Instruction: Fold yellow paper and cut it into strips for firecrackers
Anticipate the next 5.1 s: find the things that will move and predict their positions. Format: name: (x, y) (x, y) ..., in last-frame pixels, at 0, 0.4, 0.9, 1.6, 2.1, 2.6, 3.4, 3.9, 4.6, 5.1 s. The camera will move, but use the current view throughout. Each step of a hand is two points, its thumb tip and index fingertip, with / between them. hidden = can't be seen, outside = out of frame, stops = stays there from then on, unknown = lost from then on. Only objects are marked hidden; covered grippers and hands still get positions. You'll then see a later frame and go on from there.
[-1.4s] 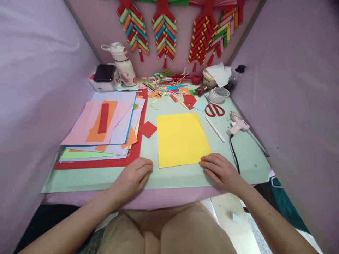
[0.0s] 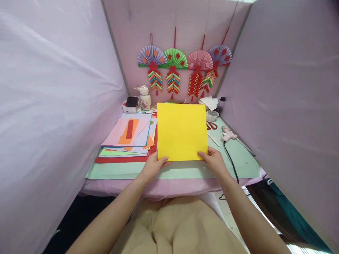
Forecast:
yellow paper sheet: (182, 132) (179, 137) (181, 141) (181, 144) (181, 142) (183, 141) (197, 177) (194, 157) (188, 144) (188, 145)
left hand: (170, 157)/(170, 150) (167, 160)/(168, 153) (165, 162)/(168, 155) (163, 162)/(166, 153) (165, 161)/(162, 149) (167, 162)/(161, 149) (172, 158)/(178, 157) (171, 162)/(176, 159) (173, 152)/(168, 157) (172, 153)/(169, 156)
right hand: (198, 152)/(197, 149) (200, 153)/(202, 158) (202, 153)/(202, 155) (206, 151)/(201, 154) (203, 156)/(201, 152) (205, 157)/(204, 155) (211, 160)/(206, 158) (211, 161)/(206, 157) (206, 153)/(211, 160) (206, 153)/(209, 159)

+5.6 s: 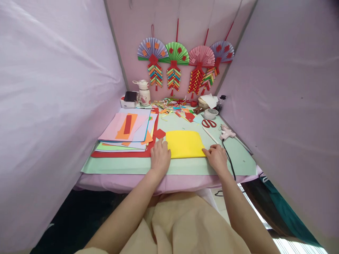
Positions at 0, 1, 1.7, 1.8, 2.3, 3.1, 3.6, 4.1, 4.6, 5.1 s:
yellow paper sheet: (185, 144) (190, 155) (187, 155) (185, 156) (185, 156) (182, 160) (181, 161) (183, 161) stops
left hand: (168, 149)/(168, 144) (174, 165)/(180, 160) (175, 145)/(168, 133) (176, 145)/(167, 130) (175, 144)/(175, 136) (176, 146)/(176, 139) (175, 146)/(176, 141) (175, 145)/(177, 146) (177, 148)/(178, 149) (178, 148)/(179, 149)
right hand: (204, 149)/(207, 156) (215, 167)/(209, 161) (201, 141)/(202, 135) (200, 144)/(203, 135) (198, 142)/(203, 133) (176, 148)/(170, 137) (176, 148)/(170, 137) (172, 141)/(169, 135) (170, 139)/(170, 141) (169, 140)/(170, 142)

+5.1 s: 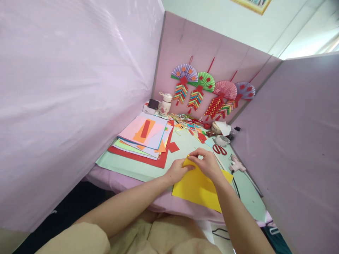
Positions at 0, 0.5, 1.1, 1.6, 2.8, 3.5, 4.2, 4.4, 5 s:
right hand: (190, 156)/(190, 159) (195, 154)/(194, 156) (194, 153)/(194, 155) (194, 153)/(194, 155) (196, 155)/(196, 157) (196, 155)/(196, 157) (196, 155)/(196, 158) (196, 156)/(195, 157) (200, 162)/(205, 164)

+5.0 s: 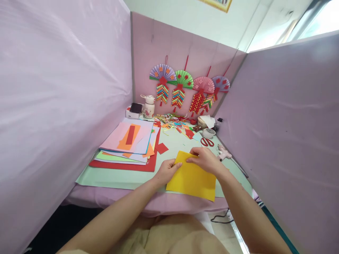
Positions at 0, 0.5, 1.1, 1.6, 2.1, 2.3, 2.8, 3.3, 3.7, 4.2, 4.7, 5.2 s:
yellow paper sheet: (193, 176) (196, 183) (196, 183) (197, 182) (197, 183) (197, 183) (197, 183) (197, 183) (196, 184) (196, 185) (195, 184) (198, 184)
left hand: (182, 164)/(182, 168) (186, 169)/(186, 169) (185, 169)/(181, 173) (185, 169)/(182, 173) (185, 169)/(182, 174) (185, 169)/(182, 174) (186, 169)/(183, 174) (186, 169)/(183, 174) (186, 170)/(184, 175) (186, 170)/(183, 175) (186, 170)/(183, 173) (189, 174)/(187, 175)
right hand: (188, 159)/(192, 160) (188, 166)/(192, 166) (186, 162)/(186, 166) (185, 162)/(184, 164) (184, 160)/(183, 163) (184, 160)/(184, 164) (185, 161)/(183, 163) (184, 161)/(182, 163) (185, 161)/(182, 163) (185, 163)/(182, 165) (184, 164)/(181, 159) (190, 163)/(191, 162)

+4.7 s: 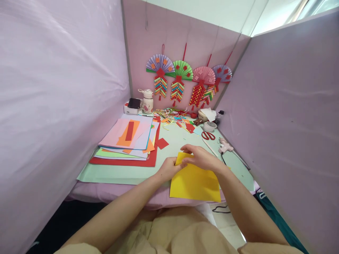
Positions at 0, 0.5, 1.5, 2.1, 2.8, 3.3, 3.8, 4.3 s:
yellow paper sheet: (195, 178) (198, 177) (193, 162) stops
left hand: (186, 164)/(184, 167) (189, 168)/(187, 169) (181, 153)/(178, 153) (174, 153)/(173, 156) (191, 175)/(190, 162) (190, 173)/(189, 162) (192, 173)/(189, 158) (183, 162)/(186, 154)
right hand: (184, 159)/(181, 154) (190, 158)/(191, 156) (191, 157)/(189, 144) (185, 165)/(183, 154) (197, 162)/(186, 155) (196, 161)/(186, 155) (197, 161)/(187, 155) (199, 161)/(186, 154)

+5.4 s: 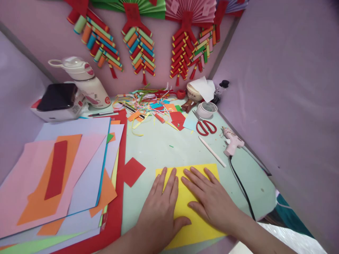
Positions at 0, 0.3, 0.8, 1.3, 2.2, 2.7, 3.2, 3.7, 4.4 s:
left hand: (187, 218)/(179, 179) (196, 221)/(180, 179) (195, 222)/(182, 180) (193, 218)/(189, 176) (193, 211)/(188, 176) (195, 213)/(188, 176) (201, 193)/(197, 168) (201, 183)/(208, 172) (200, 184)/(208, 173)
right hand: (191, 201)/(181, 180) (191, 202)/(185, 177) (193, 205)/(191, 172) (194, 201)/(192, 170) (201, 196)/(201, 165) (213, 191)/(216, 165) stops

